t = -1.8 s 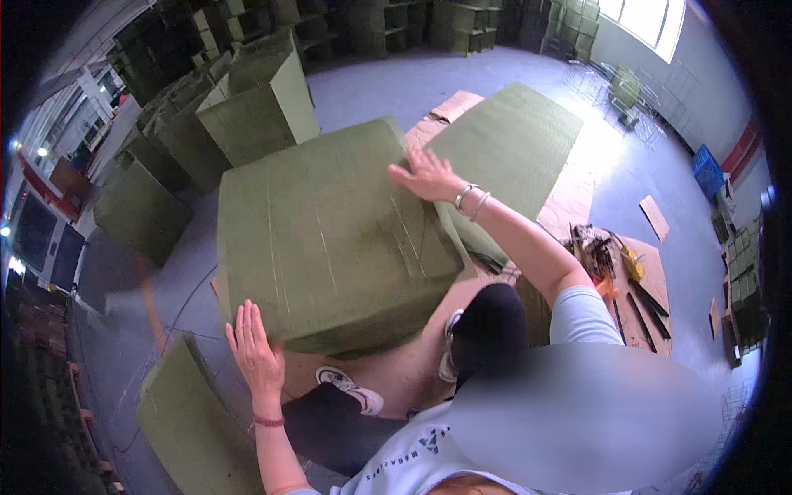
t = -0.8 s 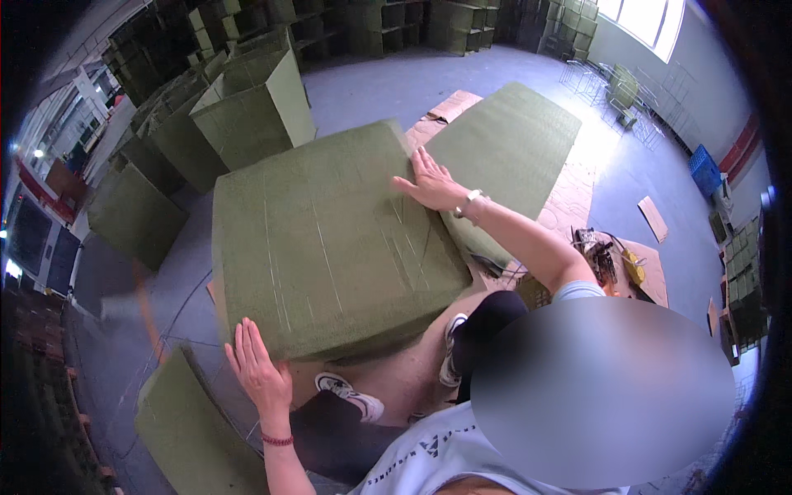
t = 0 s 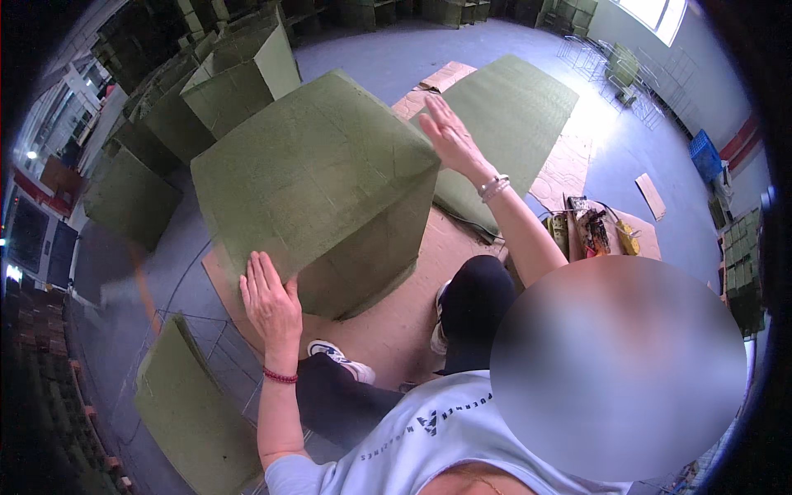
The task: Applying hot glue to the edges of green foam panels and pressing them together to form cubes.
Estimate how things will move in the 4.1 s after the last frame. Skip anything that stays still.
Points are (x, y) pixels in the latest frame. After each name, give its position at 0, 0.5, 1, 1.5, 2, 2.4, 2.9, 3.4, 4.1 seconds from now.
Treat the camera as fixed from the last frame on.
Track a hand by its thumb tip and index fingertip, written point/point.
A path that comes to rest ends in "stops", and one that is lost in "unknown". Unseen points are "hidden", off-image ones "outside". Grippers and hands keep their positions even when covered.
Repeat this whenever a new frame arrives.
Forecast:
green mesh panel: (309, 167) (307, 171) (314, 169) (299, 174) (310, 173) (323, 165) (314, 167) (310, 164) (297, 179)
orange hot glue gun: (596, 241) (596, 241) (596, 241) (596, 241) (596, 241) (596, 241) (596, 261) (625, 271) (421, 306)
left hand: (289, 280)/(259, 254) (272, 280)/(258, 255) (260, 296)/(259, 278) (267, 300)/(263, 284) (261, 304)/(262, 293) (287, 279)/(267, 261) (294, 255)/(298, 227) (299, 264)/(296, 240) (259, 279)/(256, 273)
right hand: (416, 124)/(426, 105) (410, 189)/(414, 142) (442, 155)/(442, 167) (443, 154)/(441, 160) (444, 160)/(438, 166) (593, 260)/(593, 268) (584, 253)/(585, 267) (621, 265)/(615, 258) (439, 311)/(421, 290)

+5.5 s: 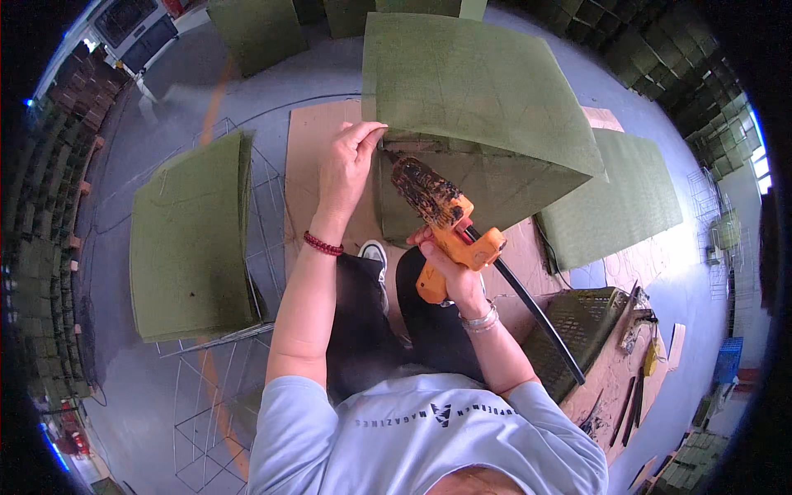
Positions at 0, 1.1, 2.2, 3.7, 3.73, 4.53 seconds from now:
orange hot glue gun: (453, 228) (459, 229) (462, 232) (487, 235) stops
right hand: (424, 246)/(425, 237) (432, 243)/(432, 235) (431, 244)/(433, 236) (459, 247)/(460, 241) (460, 247)/(461, 241) (453, 247)/(454, 241)

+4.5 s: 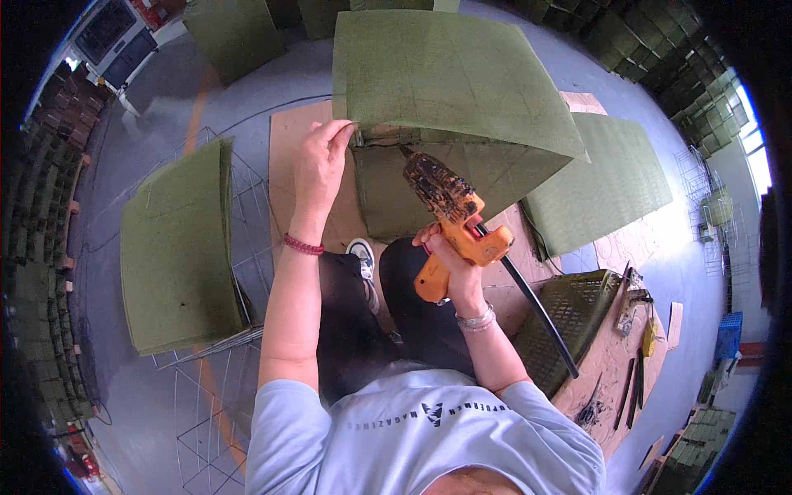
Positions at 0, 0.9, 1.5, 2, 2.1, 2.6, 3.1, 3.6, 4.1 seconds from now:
orange hot glue gun: (458, 223) (482, 226) (494, 225) (502, 226) (503, 227) (509, 228) (521, 228) (533, 228) (525, 224)
right hand: (432, 238)/(433, 233) (460, 234)/(458, 231) (472, 235)/(470, 234) (480, 235)/(478, 230) (481, 234)/(480, 229) (488, 234)/(486, 230) (501, 232)/(499, 225) (513, 231)/(511, 227) (504, 230)/(503, 227)

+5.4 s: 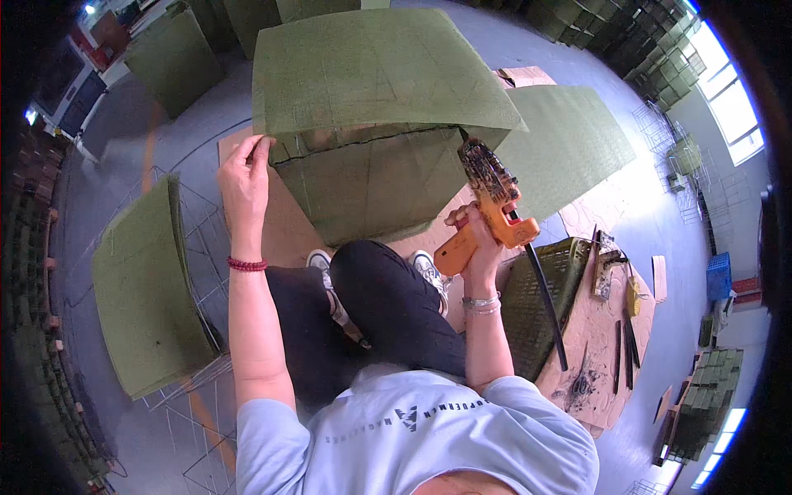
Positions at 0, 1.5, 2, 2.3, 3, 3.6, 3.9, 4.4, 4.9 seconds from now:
green mesh panel: (376, 68) (374, 68) (372, 67) (372, 68) (363, 66) (354, 81) (381, 104) (426, 115) (422, 117)
orange hot glue gun: (495, 208) (492, 205) (502, 203) (512, 204) (517, 198) (537, 191) (554, 187) (559, 184) (563, 181)
left hand: (264, 141)/(266, 140) (264, 130)/(265, 133) (264, 128)/(265, 133) (265, 129)/(266, 134) (264, 124)/(262, 129) (264, 120)/(262, 122) (263, 106)/(263, 117) stops
right hand: (472, 210)/(472, 204) (467, 210)/(467, 203) (483, 208)/(481, 203) (490, 207)/(489, 200) (497, 203)/(494, 202) (519, 191)/(515, 191) (539, 188)/(536, 188) (551, 180)/(544, 187) (554, 178)/(548, 185)

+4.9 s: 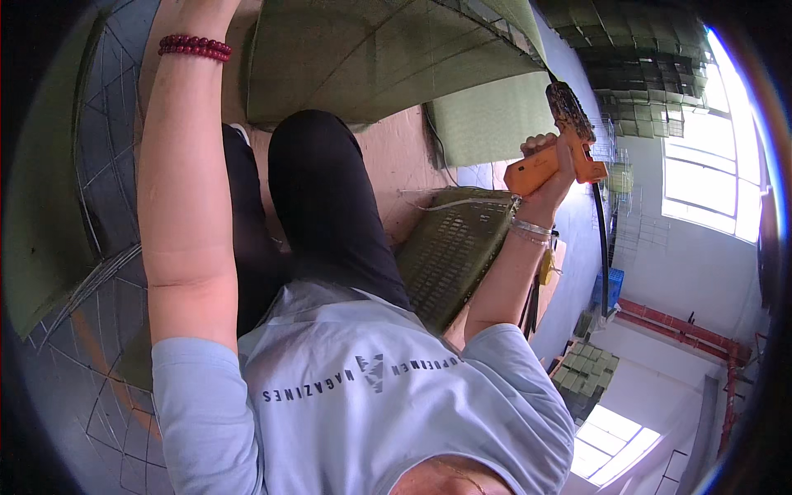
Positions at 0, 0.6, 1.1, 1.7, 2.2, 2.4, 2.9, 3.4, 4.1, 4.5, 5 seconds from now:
green mesh panel: (510, 12) (515, 12) (519, 11) (520, 13) (525, 12) (526, 16) (518, 5) outside outside outside outside
orange hot glue gun: (569, 145) (569, 146) (570, 146) (570, 147) (572, 147) (573, 151) (571, 146) (568, 281) (543, 263) (549, 258) (549, 258)
right hand: (562, 138)/(552, 140) (560, 138)/(546, 141) (556, 139)/(545, 139) (554, 137)/(540, 139) (547, 139)/(535, 139) (552, 142)/(539, 143) (554, 142)/(538, 141) (556, 277)/(551, 264) (533, 264)/(528, 257) (534, 237)/(525, 245) (495, 80)/(475, 67)

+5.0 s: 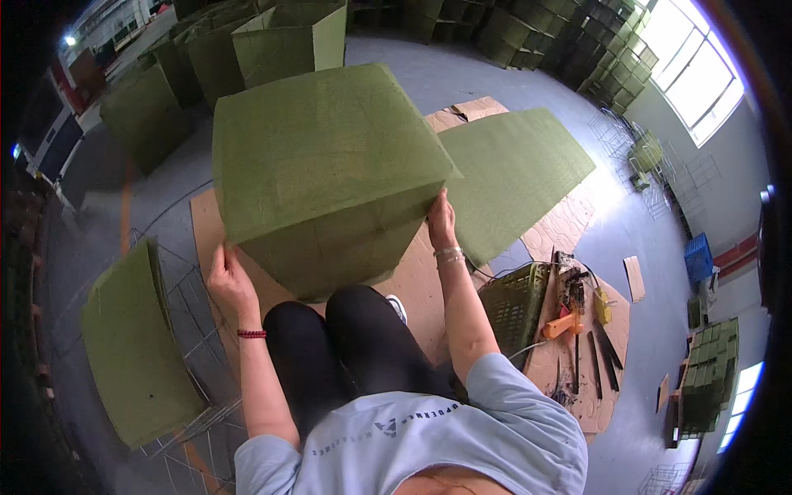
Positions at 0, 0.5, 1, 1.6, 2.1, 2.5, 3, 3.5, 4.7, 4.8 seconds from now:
left hand: (229, 248)/(224, 238) (223, 252)/(223, 244) (224, 254)/(226, 253) (223, 251)/(226, 248) (225, 253)/(226, 249) (226, 253)/(229, 253) (227, 251)/(227, 249) (357, 213)/(371, 220) (354, 209)/(361, 214) (353, 208)/(360, 213)
right hand: (445, 191)/(426, 189) (468, 185)/(448, 198) (449, 190)/(443, 195) (437, 200)/(427, 206) (422, 195)/(415, 202) (402, 201)/(396, 210) (405, 199)/(398, 208) (401, 198)/(394, 207) (375, 204)/(372, 212) (375, 201)/(371, 211)

